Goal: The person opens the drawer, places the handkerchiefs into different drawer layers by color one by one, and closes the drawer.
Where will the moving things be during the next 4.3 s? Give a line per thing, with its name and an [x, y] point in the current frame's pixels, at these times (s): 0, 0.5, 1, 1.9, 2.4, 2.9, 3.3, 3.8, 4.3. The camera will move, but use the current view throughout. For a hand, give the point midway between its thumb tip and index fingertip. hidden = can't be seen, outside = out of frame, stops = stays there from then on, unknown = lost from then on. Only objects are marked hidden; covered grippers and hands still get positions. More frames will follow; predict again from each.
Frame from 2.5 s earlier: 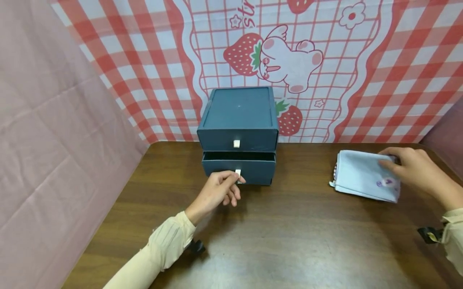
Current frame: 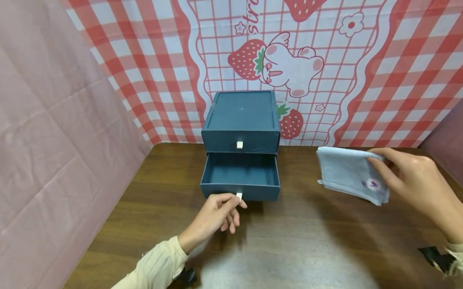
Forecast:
light blue handkerchief: [351, 173] [345, 173] [341, 174] [336, 172] [329, 172] [313, 170] [294, 167] [273, 167] [252, 175]
middle teal plastic drawer: [240, 189] [239, 194] [240, 202] [238, 214] [238, 218] [235, 221] [235, 221] [237, 225] [236, 225]
left hand: [248, 202] [247, 207] [247, 215] [246, 227] [246, 232] [242, 234] [242, 234] [245, 238] [243, 237]
right hand: [373, 157] [366, 157] [364, 158] [364, 160] [359, 160] [342, 157] [321, 154] [302, 153] [277, 160]

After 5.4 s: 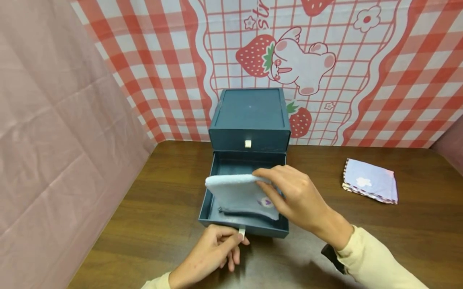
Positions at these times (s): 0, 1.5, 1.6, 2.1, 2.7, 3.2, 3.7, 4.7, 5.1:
light blue handkerchief: [241, 194] [249, 190] [249, 191] [252, 190] [249, 189] [248, 190] [244, 186] [251, 187] [251, 187]
right hand: [258, 179] [265, 171] [265, 171] [268, 165] [266, 166] [265, 167] [255, 198] [262, 194] [269, 190]

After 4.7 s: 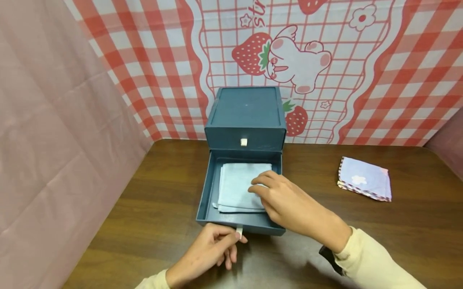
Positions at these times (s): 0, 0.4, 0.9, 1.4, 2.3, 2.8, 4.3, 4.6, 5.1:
middle teal plastic drawer: [240, 226] [241, 225] [241, 225] [241, 224] [241, 219] [243, 214] [244, 198] [245, 194] [245, 187]
left hand: [248, 237] [249, 237] [250, 234] [250, 232] [249, 229] [251, 228] [255, 214] [254, 209] [254, 200]
right hand: [258, 192] [264, 188] [277, 183] [292, 172] [317, 154] [334, 149] [353, 149] [343, 153] [357, 157]

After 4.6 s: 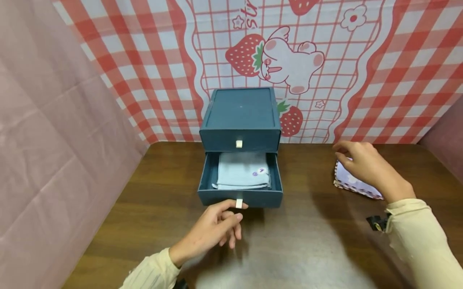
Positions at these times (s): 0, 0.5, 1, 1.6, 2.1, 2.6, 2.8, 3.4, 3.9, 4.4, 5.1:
lavender handkerchief with checked trim: [353, 180] [353, 180] [353, 180] [353, 180] [353, 180] [353, 180] [353, 180] [353, 180] [353, 180] [353, 180] [367, 180]
middle teal plastic drawer: [240, 196] [242, 190] [244, 184] [244, 176] [243, 169] [246, 164] [247, 163] [244, 160] [261, 167] stops
left hand: [250, 210] [249, 201] [249, 194] [250, 187] [250, 179] [251, 175] [251, 173] [250, 172] [248, 161] [249, 148] [252, 145]
right hand: [338, 152] [351, 156] [358, 160] [364, 164] [371, 167] [373, 171] [373, 171] [371, 169] [370, 168] [373, 166] [379, 176]

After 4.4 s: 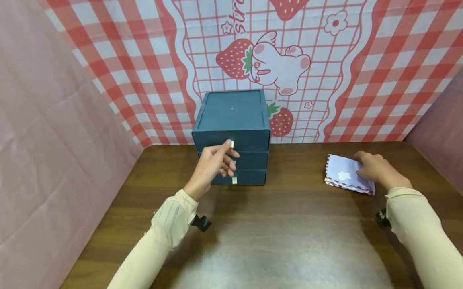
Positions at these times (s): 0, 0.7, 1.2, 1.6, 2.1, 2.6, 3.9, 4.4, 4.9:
lavender handkerchief with checked trim: [349, 174] [349, 175] [349, 175] [349, 175] [345, 172] [343, 170] [345, 167] [342, 165] [340, 164]
top teal plastic drawer: [234, 140] [232, 140] [232, 140] [232, 141] [232, 142] [232, 143] [231, 146] [231, 150] [230, 155]
left hand: [240, 149] [243, 146] [242, 147] [243, 147] [242, 149] [243, 151] [242, 157] [242, 160] [241, 168]
right hand: [361, 164] [366, 173] [369, 170] [369, 166] [362, 158] [361, 155] [362, 152] [360, 150] [355, 150]

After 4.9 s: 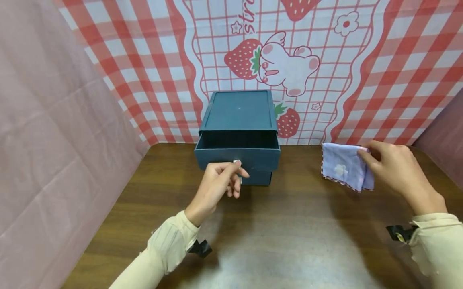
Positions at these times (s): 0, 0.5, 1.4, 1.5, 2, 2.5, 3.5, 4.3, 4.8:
lavender handkerchief with checked trim: [347, 166] [340, 167] [343, 168] [341, 168] [334, 162] [334, 164] [339, 164] [332, 164] [314, 158]
top teal plastic drawer: [237, 155] [237, 162] [237, 173] [237, 177] [238, 191] [237, 204] [235, 209] stops
left hand: [248, 167] [248, 175] [248, 188] [249, 191] [251, 206] [250, 219] [246, 225] [247, 227] [242, 228]
right hand: [363, 152] [356, 154] [363, 152] [362, 151] [359, 147] [363, 149] [370, 149] [370, 144] [356, 137]

